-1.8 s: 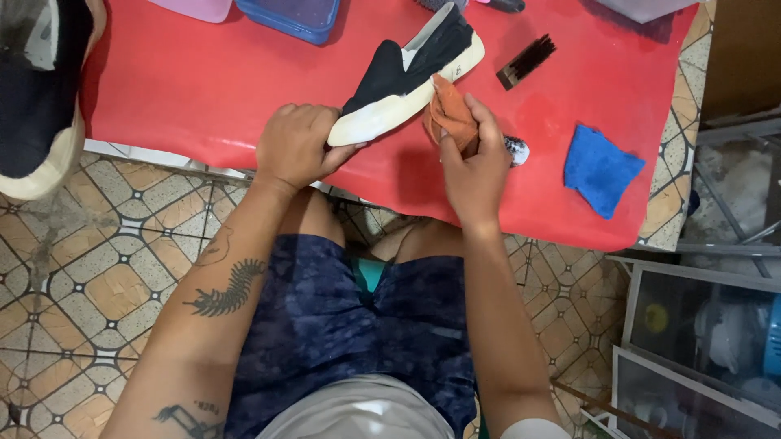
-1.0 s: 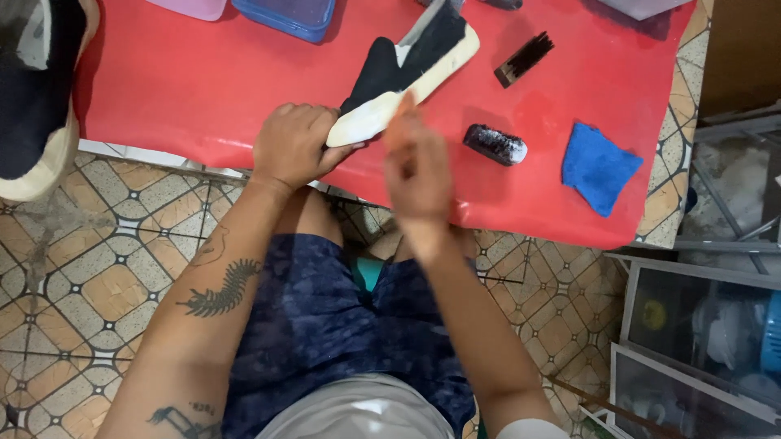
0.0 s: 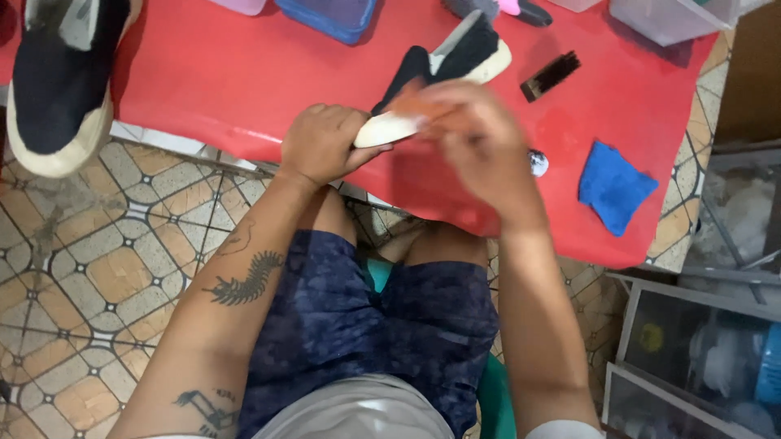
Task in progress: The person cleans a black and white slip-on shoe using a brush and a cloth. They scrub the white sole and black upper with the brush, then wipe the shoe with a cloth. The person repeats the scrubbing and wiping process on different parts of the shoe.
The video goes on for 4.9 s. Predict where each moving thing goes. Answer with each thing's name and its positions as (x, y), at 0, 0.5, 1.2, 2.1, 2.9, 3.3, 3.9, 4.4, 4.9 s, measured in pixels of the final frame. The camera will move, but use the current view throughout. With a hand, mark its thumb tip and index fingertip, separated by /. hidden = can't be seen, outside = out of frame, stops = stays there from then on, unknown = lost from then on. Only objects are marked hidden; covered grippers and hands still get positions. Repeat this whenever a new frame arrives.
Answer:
orange cloth: (427, 107) (400, 116) (346, 162) (405, 108) (520, 105) stops
black soapy scrub brush: (535, 161) (535, 161) (535, 161) (535, 161) (535, 161) (518, 159) (514, 84) (490, 87) (508, 77)
left hand: (388, 147)/(365, 127) (381, 146)/(365, 118) (366, 145)/(355, 119) (384, 151)/(366, 124) (388, 144)/(363, 118) (385, 144)/(362, 119) (383, 146)/(364, 120) (388, 148)/(365, 126) (388, 150)/(367, 123)
right hand: (441, 119)/(424, 105) (425, 147)/(393, 137) (372, 178)/(347, 150) (418, 144)/(423, 121) (535, 150)/(586, 119) (511, 185)/(538, 163) (490, 101)/(491, 70) (449, 111)/(474, 77) (462, 85)/(493, 61)

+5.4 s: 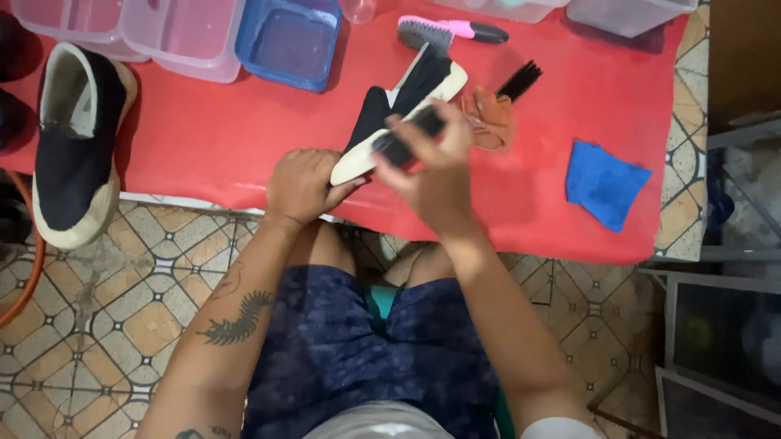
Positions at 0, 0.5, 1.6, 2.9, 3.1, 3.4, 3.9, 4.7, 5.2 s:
black soapy scrub brush: (409, 134) (400, 149) (395, 145) (378, 162) (378, 167) (387, 162) (365, 180) (362, 147) (373, 132)
right hand: (377, 160)/(393, 122) (367, 169)/(384, 134) (358, 152)/(385, 116) (352, 175)/(365, 137) (350, 180)/(360, 148) (361, 174)/(379, 142) (346, 202)/(344, 170) (345, 163)/(347, 118) (347, 149)/(355, 106)

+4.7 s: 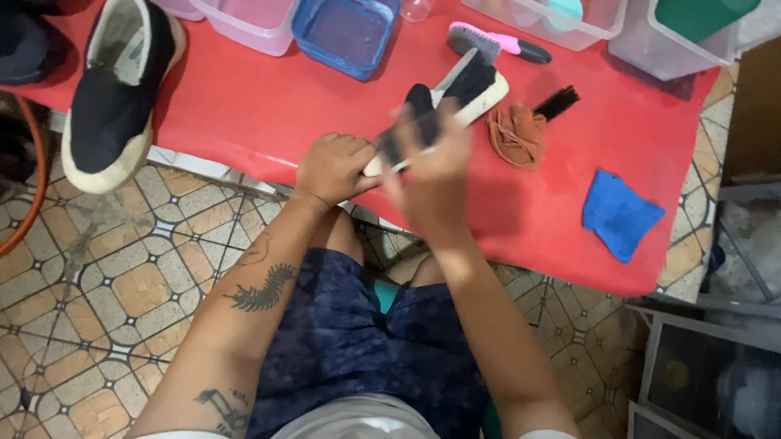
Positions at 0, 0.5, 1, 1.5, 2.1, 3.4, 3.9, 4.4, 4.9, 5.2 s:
black soapy scrub brush: (411, 138) (428, 124) (430, 152) (471, 125) (504, 103) (480, 120) (527, 75) (525, 74) (510, 166) (518, 182)
left hand: (390, 173)/(370, 158) (387, 171)/(370, 155) (391, 172)/(372, 155) (391, 173)/(370, 156) (391, 173)/(374, 152) (391, 171)/(373, 151) (392, 173)/(369, 155) (393, 172)/(367, 157) (395, 172)/(373, 154) (390, 177)/(375, 141)
right hand: (384, 151)/(400, 107) (390, 138)/(410, 97) (402, 180)/(418, 143) (440, 141)/(459, 112) (463, 125)/(484, 92) (442, 149)/(455, 114) (487, 93)/(500, 65) (484, 90)/(495, 64) (536, 156)/(510, 160) (533, 171)/(520, 171)

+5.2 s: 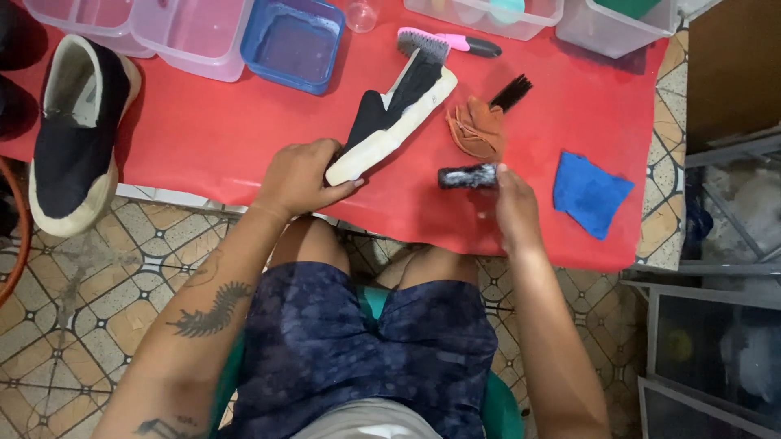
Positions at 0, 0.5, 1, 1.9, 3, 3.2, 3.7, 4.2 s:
orange cloth: (476, 127) (468, 123) (462, 64) (388, 144) (429, 119) (461, 71) (390, 138) (489, 94)
right hand: (494, 164)/(485, 165) (456, 148)/(476, 113) (478, 78)/(473, 67) (397, 168)/(374, 155) (445, 135)/(424, 140) (471, 91)/(464, 76) (394, 164)/(376, 147) (493, 108)/(497, 98)

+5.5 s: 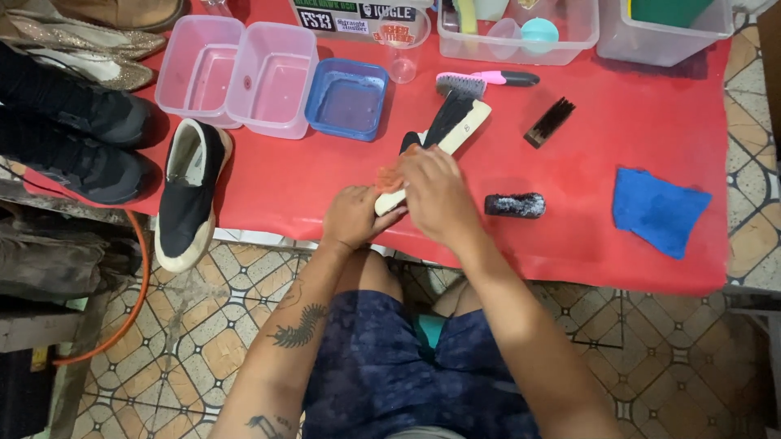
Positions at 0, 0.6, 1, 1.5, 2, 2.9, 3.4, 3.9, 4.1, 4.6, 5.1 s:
orange cloth: (393, 174) (376, 225) (401, 195) (382, 202) (380, 184) (486, 156) (582, 168) stops
black soapy scrub brush: (514, 205) (514, 205) (514, 205) (514, 205) (514, 205) (514, 205) (514, 205) (536, 203) (530, 197) (509, 161) (519, 140)
left hand: (406, 212)/(383, 200) (390, 213)/(381, 198) (399, 209)/(379, 196) (397, 211)/(378, 194) (401, 211)/(377, 198) (404, 210)/(385, 190) (404, 208)/(382, 188) (404, 214)/(389, 189) (403, 217)/(388, 190) (400, 218)/(385, 197) (423, 215)/(400, 179)
right hand: (406, 180)/(399, 170) (391, 220)/(384, 217) (415, 206)/(409, 196) (406, 206)/(398, 203) (407, 185)/(396, 181) (511, 165)/(505, 157) (532, 196)/(555, 176) (496, 232)/(539, 184) (509, 223)/(545, 189) (496, 199)/(511, 186) (552, 164)/(528, 170)

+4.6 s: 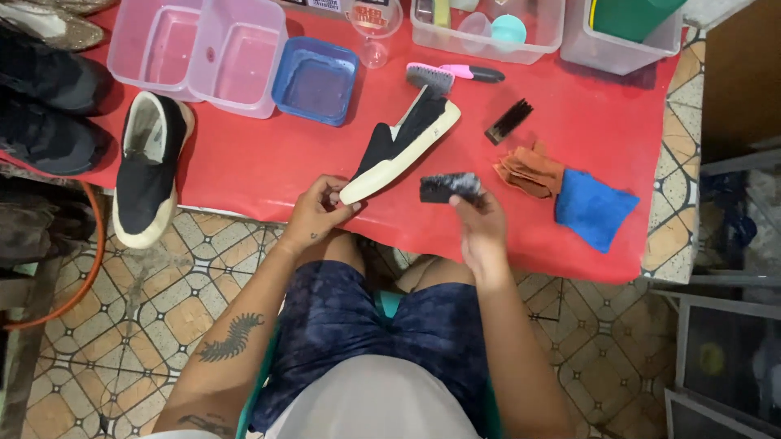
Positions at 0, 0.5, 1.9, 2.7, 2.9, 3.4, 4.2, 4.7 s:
black slip-on shoe with white sole: (402, 146) (405, 152) (369, 181) (384, 197) (385, 197) (366, 194) (389, 172) (363, 176)
black soapy scrub brush: (449, 188) (458, 176) (500, 235) (506, 245) (501, 247) (505, 252) (504, 254) (493, 247)
left hand: (362, 210)/(349, 188) (382, 209)/(363, 172) (436, 203)/(431, 181) (372, 273)/(351, 231) (378, 259)/(338, 218) (349, 205)/(307, 182) (390, 201)/(357, 137) (363, 202)/(308, 169)
right hand: (451, 197)/(465, 186) (501, 171)/(482, 171) (501, 229)/(503, 229) (508, 239)/(514, 241) (505, 240)/(509, 242) (514, 247)/(514, 246) (520, 246)/(509, 252) (512, 238)/(492, 241)

